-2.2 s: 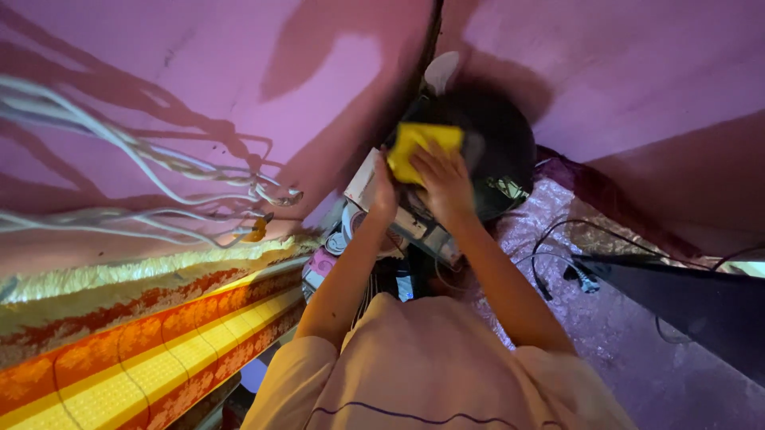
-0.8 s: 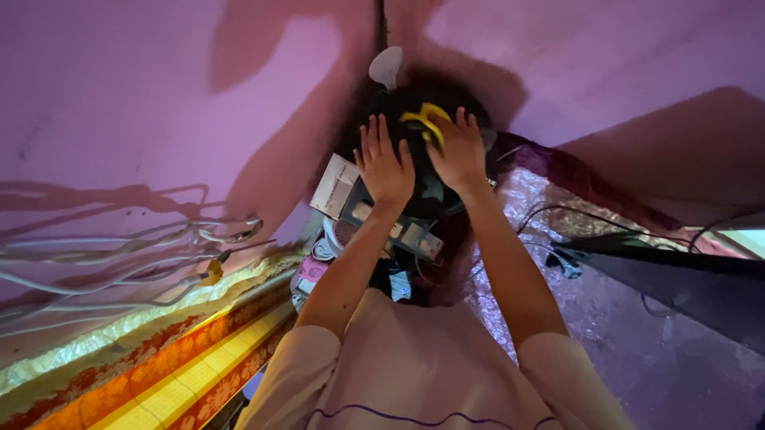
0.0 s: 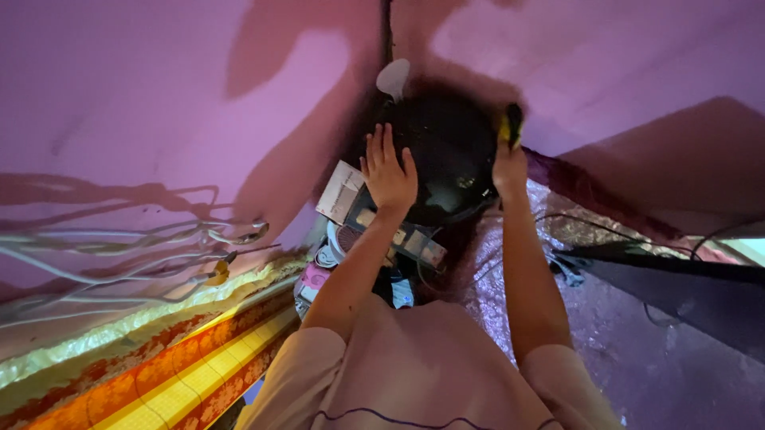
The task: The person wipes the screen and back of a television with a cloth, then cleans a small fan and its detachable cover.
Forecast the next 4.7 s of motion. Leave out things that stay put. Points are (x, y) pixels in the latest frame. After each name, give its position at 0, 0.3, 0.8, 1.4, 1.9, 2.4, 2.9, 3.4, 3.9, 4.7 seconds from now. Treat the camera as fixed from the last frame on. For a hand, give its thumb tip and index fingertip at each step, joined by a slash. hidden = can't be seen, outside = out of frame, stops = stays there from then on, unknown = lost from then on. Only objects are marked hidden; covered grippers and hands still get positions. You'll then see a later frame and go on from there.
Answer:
yellow cleaning cloth: (510, 127) (432, 103) (502, 158) (508, 169) (500, 148) (416, 213) (391, 176) (408, 232) (417, 181) (387, 269)
left hand: (406, 149)/(387, 125) (405, 148)/(386, 124) (401, 149)/(383, 125) (403, 150)/(386, 126) (395, 151)/(377, 127) (396, 151)/(380, 127) (352, 203)/(367, 192) (345, 213)/(367, 212) (359, 237)/(375, 236) (358, 273)/(359, 263)
right hand: (500, 130)/(507, 122) (417, 126)/(421, 97) (495, 163)/(500, 163) (492, 181)/(494, 181) (491, 162)/(492, 162) (402, 240)/(415, 208) (387, 213)/(382, 176) (423, 249)/(405, 232) (398, 219)/(390, 183) (380, 254)/(393, 239)

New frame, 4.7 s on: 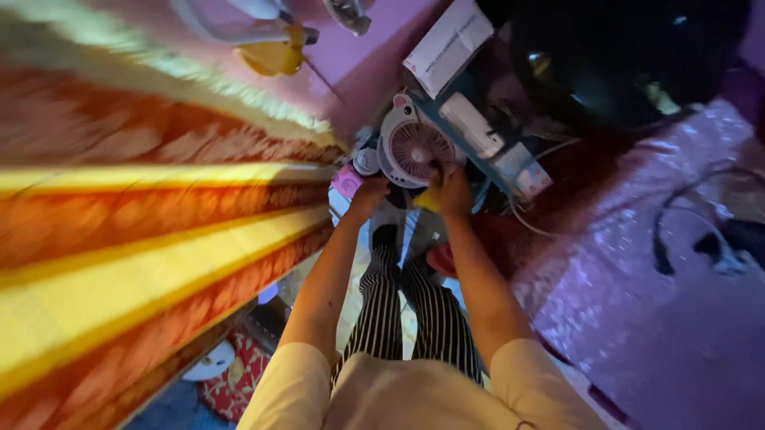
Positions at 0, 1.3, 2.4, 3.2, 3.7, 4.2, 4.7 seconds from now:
yellow cleaning cloth: (430, 193) (414, 186) (555, 393) outside outside outside outside
small white and pink bear-shaped fan: (417, 148) (405, 142) (504, 328) outside outside outside outside
left hand: (390, 186)/(394, 174) (409, 171)/(405, 159) (442, 215)/(452, 206) outside outside outside outside
right hand: (430, 172)/(451, 159) (415, 174)/(428, 163) (568, 374)/(584, 356) outside outside outside outside

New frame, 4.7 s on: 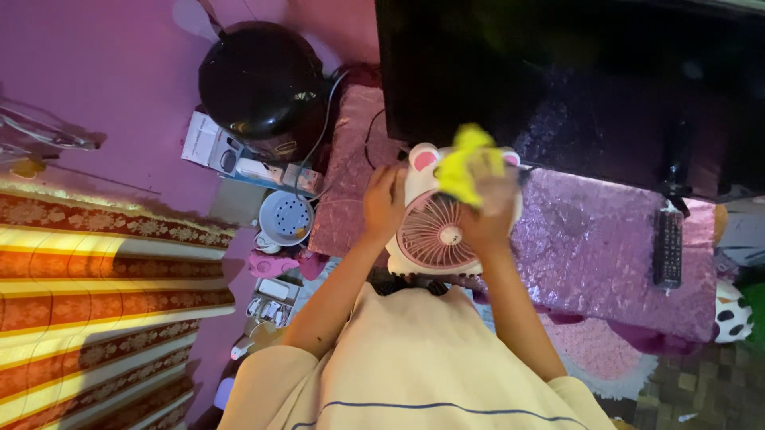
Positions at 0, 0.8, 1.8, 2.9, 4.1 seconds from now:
yellow cleaning cloth: (467, 165) (461, 161) (475, 161) (556, 182) (456, 155)
small white and pink bear-shaped fan: (448, 217) (454, 212) (464, 232) (474, 213) (445, 208)
left hand: (403, 178)/(400, 168) (411, 169)/(411, 158) (429, 183)/(431, 169) (411, 174)/(411, 165) (424, 177)/(412, 156)
right hand: (467, 199)/(469, 161) (439, 194)/(464, 154) (464, 193)/(475, 152) (569, 180)/(550, 184) (444, 187)/(460, 152)

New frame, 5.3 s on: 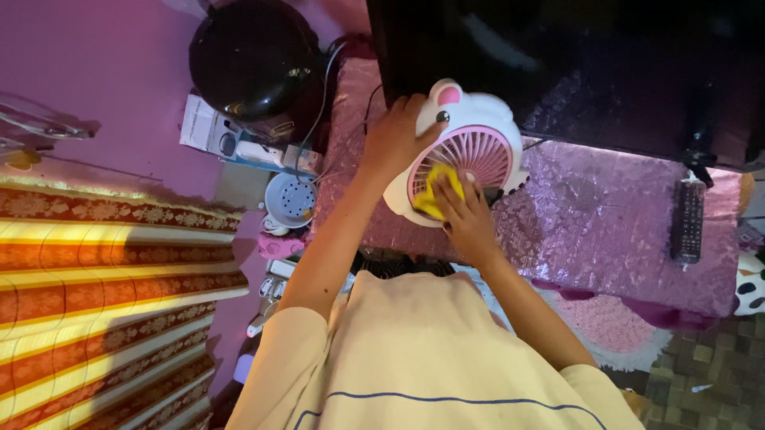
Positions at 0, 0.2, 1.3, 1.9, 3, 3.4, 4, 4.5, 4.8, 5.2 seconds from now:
yellow cleaning cloth: (440, 192) (438, 202) (502, 151) (498, 172) (497, 173) (489, 177) (507, 164) (498, 184) (443, 209) (496, 188)
small white and pink bear-shaped fan: (459, 158) (460, 156) (458, 169) (462, 170) (451, 168) stops
left hand: (445, 130)/(424, 104) (450, 141)/(425, 105) (471, 151)/(457, 103) (466, 155)/(456, 109) (440, 151)/(414, 116) (423, 155)/(392, 122) (428, 158)/(392, 136) (421, 162)/(389, 142) (417, 161)/(385, 148) (416, 173)/(380, 151)
right hand: (448, 219)/(435, 185) (446, 223)/(430, 194) (489, 179)/(495, 143) (491, 194)/(495, 157) (488, 202)/(498, 162) (485, 201)/(496, 165) (498, 188)/(519, 155) (495, 203)/(514, 177) (447, 232)/(456, 197) (482, 217)/(492, 185)

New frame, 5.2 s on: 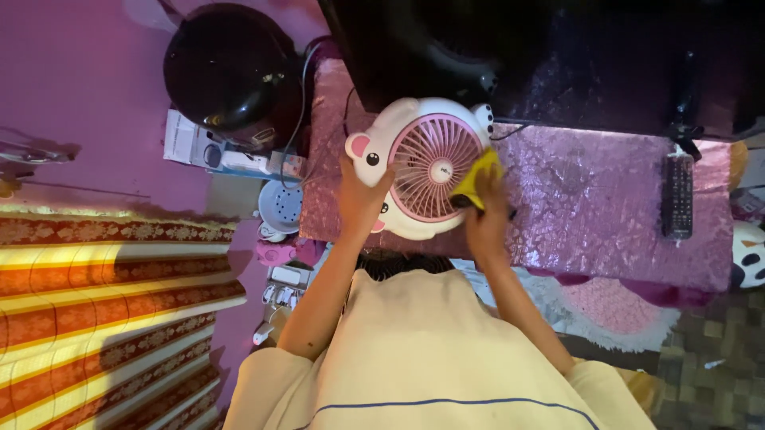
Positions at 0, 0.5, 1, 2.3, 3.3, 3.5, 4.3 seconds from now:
yellow cleaning cloth: (477, 180) (481, 176) (438, 238) (451, 238) (530, 173) (560, 190) (544, 182)
small white and pink bear-shaped fan: (424, 167) (426, 167) (434, 171) (447, 173) (482, 159) (488, 174) (476, 201)
left hand: (393, 171)/(356, 153) (397, 166)/(364, 155) (403, 164)/(371, 152) (423, 166)/(384, 143) (467, 211)/(466, 179) (463, 223)/(468, 193) (430, 235)/(448, 217)
right hand: (466, 211)/(473, 178) (471, 206)/(485, 168) (439, 260)/(428, 224) (463, 255)/(447, 227) (538, 199)/(540, 167) (552, 203)/(558, 174) (546, 200)/(543, 189)

